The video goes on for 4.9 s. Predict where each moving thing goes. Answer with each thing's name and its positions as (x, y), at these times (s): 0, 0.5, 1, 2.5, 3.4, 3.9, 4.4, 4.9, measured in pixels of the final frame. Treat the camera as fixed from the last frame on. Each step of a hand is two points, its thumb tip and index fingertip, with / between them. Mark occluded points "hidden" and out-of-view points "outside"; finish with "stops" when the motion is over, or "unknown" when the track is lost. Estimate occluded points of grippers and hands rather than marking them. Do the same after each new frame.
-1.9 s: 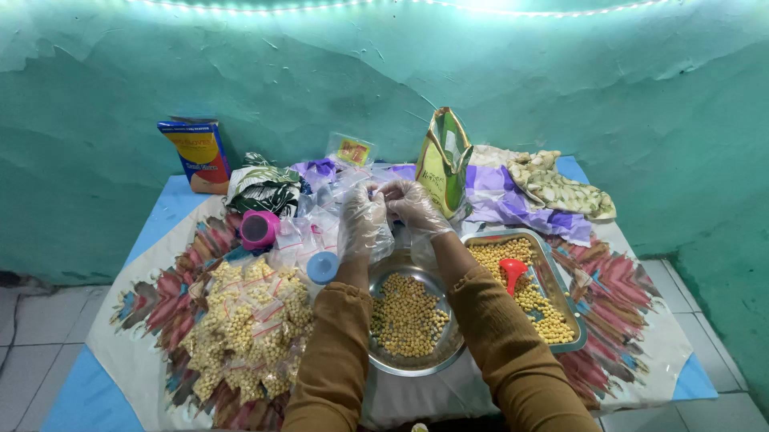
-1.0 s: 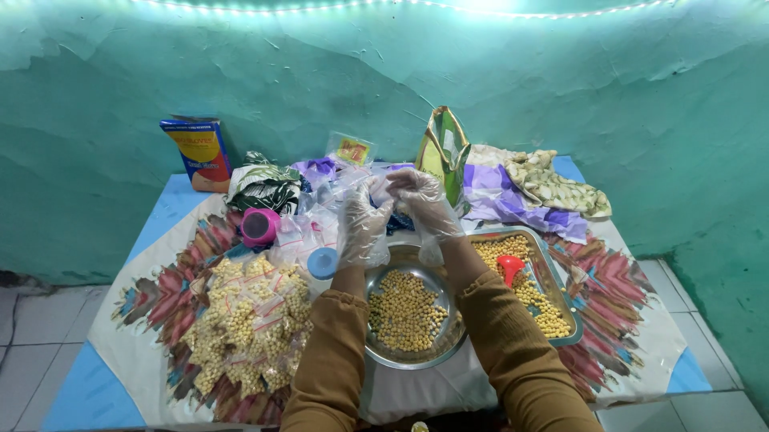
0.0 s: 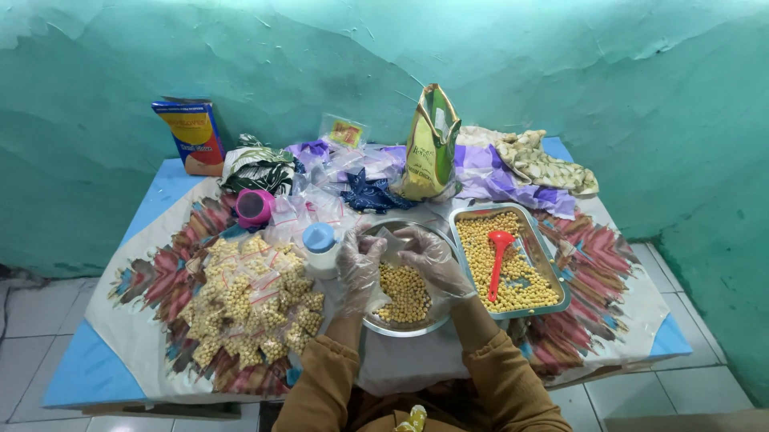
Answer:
small clear zip bag: (389, 244) (393, 251) (392, 249) (385, 250) (377, 246) (388, 256) (389, 255) (375, 251)
left hand: (384, 239)/(370, 224) (395, 250)/(388, 232) (392, 240)/(394, 236) (390, 250)/(389, 239) (391, 245)/(383, 236) (400, 261)/(396, 246) (408, 256)/(403, 248) (391, 249)/(382, 240)
right hand: (387, 256)/(383, 233) (401, 238)/(397, 233) (396, 243)/(393, 232) (388, 253)/(385, 246) (395, 300)/(396, 287) (402, 260)/(399, 253) (395, 261)/(390, 253) (391, 314)/(394, 288)

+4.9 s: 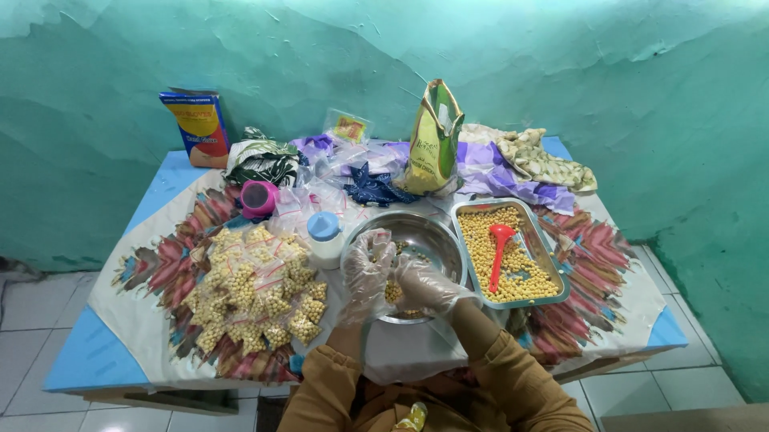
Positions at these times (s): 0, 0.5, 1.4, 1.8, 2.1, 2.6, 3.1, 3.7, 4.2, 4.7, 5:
small clear zip bag: (379, 245) (380, 250) (388, 256) (379, 243) (378, 241) (389, 252) (394, 255) (391, 253) (391, 248) (383, 246) (380, 246)
left hand: (395, 243)/(385, 235) (392, 244)/(384, 233) (409, 251)/(402, 242) (395, 237)/(386, 232) (398, 238)/(384, 227) (413, 250)/(400, 235) (428, 256)/(417, 239) (411, 249)/(402, 237) (408, 252)/(398, 240) (402, 246)/(392, 239) (405, 246)/(392, 239)
right hand: (393, 310)/(396, 284) (406, 267)/(404, 269) (407, 251)/(404, 241) (403, 312)/(404, 273) (401, 290)/(401, 283) (411, 245)/(406, 236) (402, 249)/(396, 244) (400, 254)/(399, 253) (408, 235)/(406, 227) (398, 309)/(404, 287) (405, 293)/(405, 293)

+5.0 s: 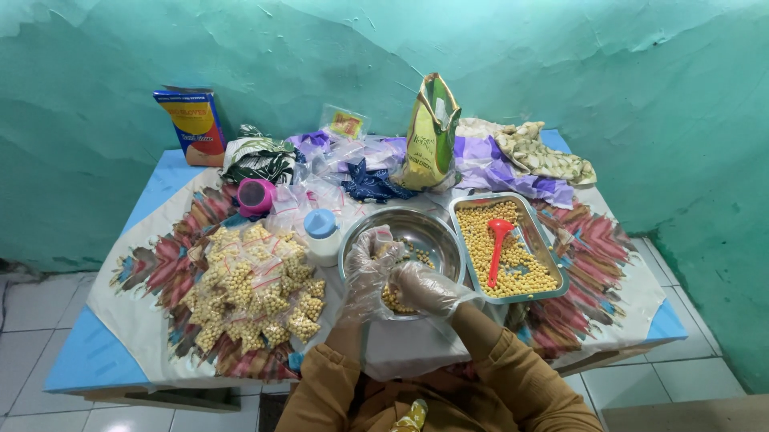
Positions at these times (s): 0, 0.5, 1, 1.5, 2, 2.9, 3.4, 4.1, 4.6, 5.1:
small clear zip bag: (379, 242) (388, 250) (393, 252) (378, 241) (387, 247) (392, 253) (397, 255) (397, 253) (395, 252) (383, 257)
left hand: (403, 242)/(390, 235) (412, 247)/(400, 239) (416, 250)/(406, 237) (402, 242)/(394, 240) (408, 245)/(395, 239) (412, 249)/(403, 244) (415, 251)/(406, 249) (418, 252)/(410, 243) (419, 261)/(405, 251) (409, 248)/(406, 241)
right hand: (405, 289)/(405, 288) (405, 245)/(403, 238) (404, 242)/(394, 232) (397, 301)/(395, 277) (405, 287)/(402, 284) (411, 242)/(406, 237) (407, 248)/(392, 244) (402, 255)/(394, 245) (407, 251)/(405, 248) (394, 248)/(399, 234)

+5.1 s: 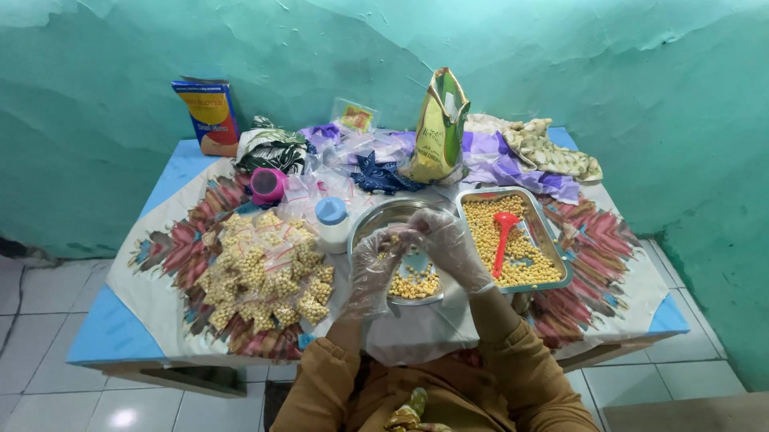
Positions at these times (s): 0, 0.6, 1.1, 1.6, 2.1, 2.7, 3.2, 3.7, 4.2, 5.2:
small clear zip bag: (390, 244) (350, 262) (277, 267) (262, 268) hidden hidden hidden hidden hidden hidden
small clear zip bag: hidden hidden hidden hidden hidden hidden hidden (368, 170) (382, 179) (400, 216)
left hand: (416, 235)/(414, 228) (337, 243)/(344, 245) (267, 251)/(261, 249) (265, 252)/(244, 252) (290, 252)/(282, 244) (391, 183)/(392, 177) (386, 195)/(385, 192) (364, 167)/(365, 161) (386, 184)/(370, 162) (394, 224)/(382, 212)
right hand: (402, 236)/(406, 222) (342, 240)/(349, 250) (281, 255)/(285, 257) (267, 253)/(267, 236) (281, 239)/(275, 230) (386, 181)/(392, 180) (384, 201)/(385, 202) (369, 183)/(368, 159) (389, 179)/(395, 164) (397, 218)/(397, 200)

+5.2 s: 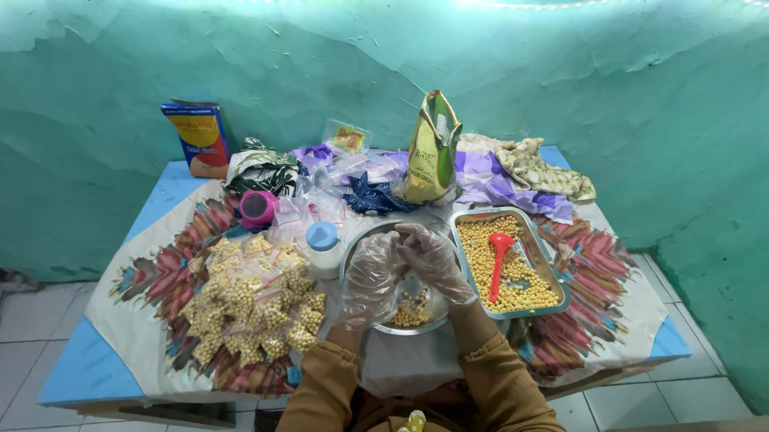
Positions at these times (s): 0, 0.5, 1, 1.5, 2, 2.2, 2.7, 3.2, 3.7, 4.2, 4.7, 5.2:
small clear zip bag: (398, 242) (397, 242) (389, 242) (371, 251) (377, 254) (384, 253) (390, 253) (393, 253) (394, 253) (394, 257) (374, 252) (371, 251)
left hand: (392, 250)/(379, 237) (403, 257)/(388, 231) (403, 252)/(384, 228) (392, 257)/(371, 233) (397, 257)/(378, 237) (385, 272)/(369, 251) (390, 268)/(376, 249) (403, 259)/(391, 241) (405, 264)/(397, 244) (418, 251)/(398, 248) (395, 252)/(379, 234) (395, 253)/(378, 234)
right hand: (396, 248)/(395, 229) (394, 251)/(393, 232) (403, 242)/(407, 230) (376, 318)/(379, 294) (405, 275)/(401, 274) (405, 258)/(401, 250) (396, 257)/(388, 241) (398, 257)/(387, 231) (402, 252)/(397, 232) (403, 248)/(399, 230) (406, 261)/(402, 246) (392, 311)/(393, 301)

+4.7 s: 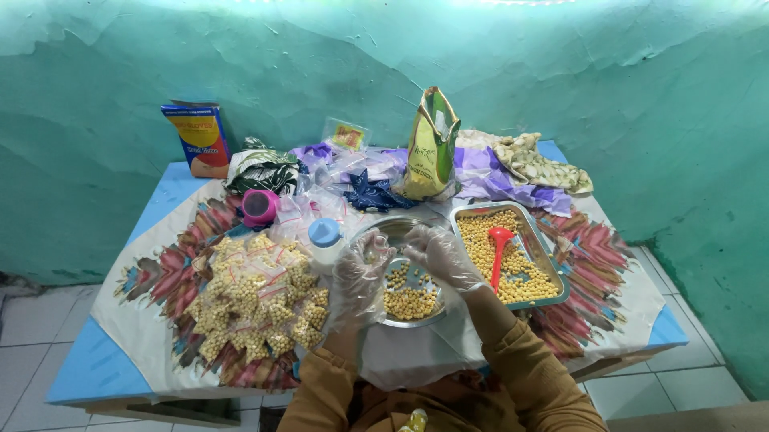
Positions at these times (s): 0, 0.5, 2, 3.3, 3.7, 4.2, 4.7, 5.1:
small clear zip bag: (375, 248) (372, 248) (391, 256) (376, 253) (375, 247) (388, 254) stops
left hand: (396, 247)/(379, 230) (396, 249)/(379, 230) (404, 258)/(395, 240) (397, 250)/(385, 236) (395, 250)/(385, 232) (405, 257)/(398, 242) (408, 261)/(400, 249) (409, 260)/(404, 250)
right hand: (407, 257)/(403, 242) (394, 307)/(394, 297) (404, 248)/(393, 232) (404, 272)/(405, 265) (401, 319)/(398, 301) (415, 275)/(406, 275) (397, 256)/(387, 251) (401, 252)/(390, 243)

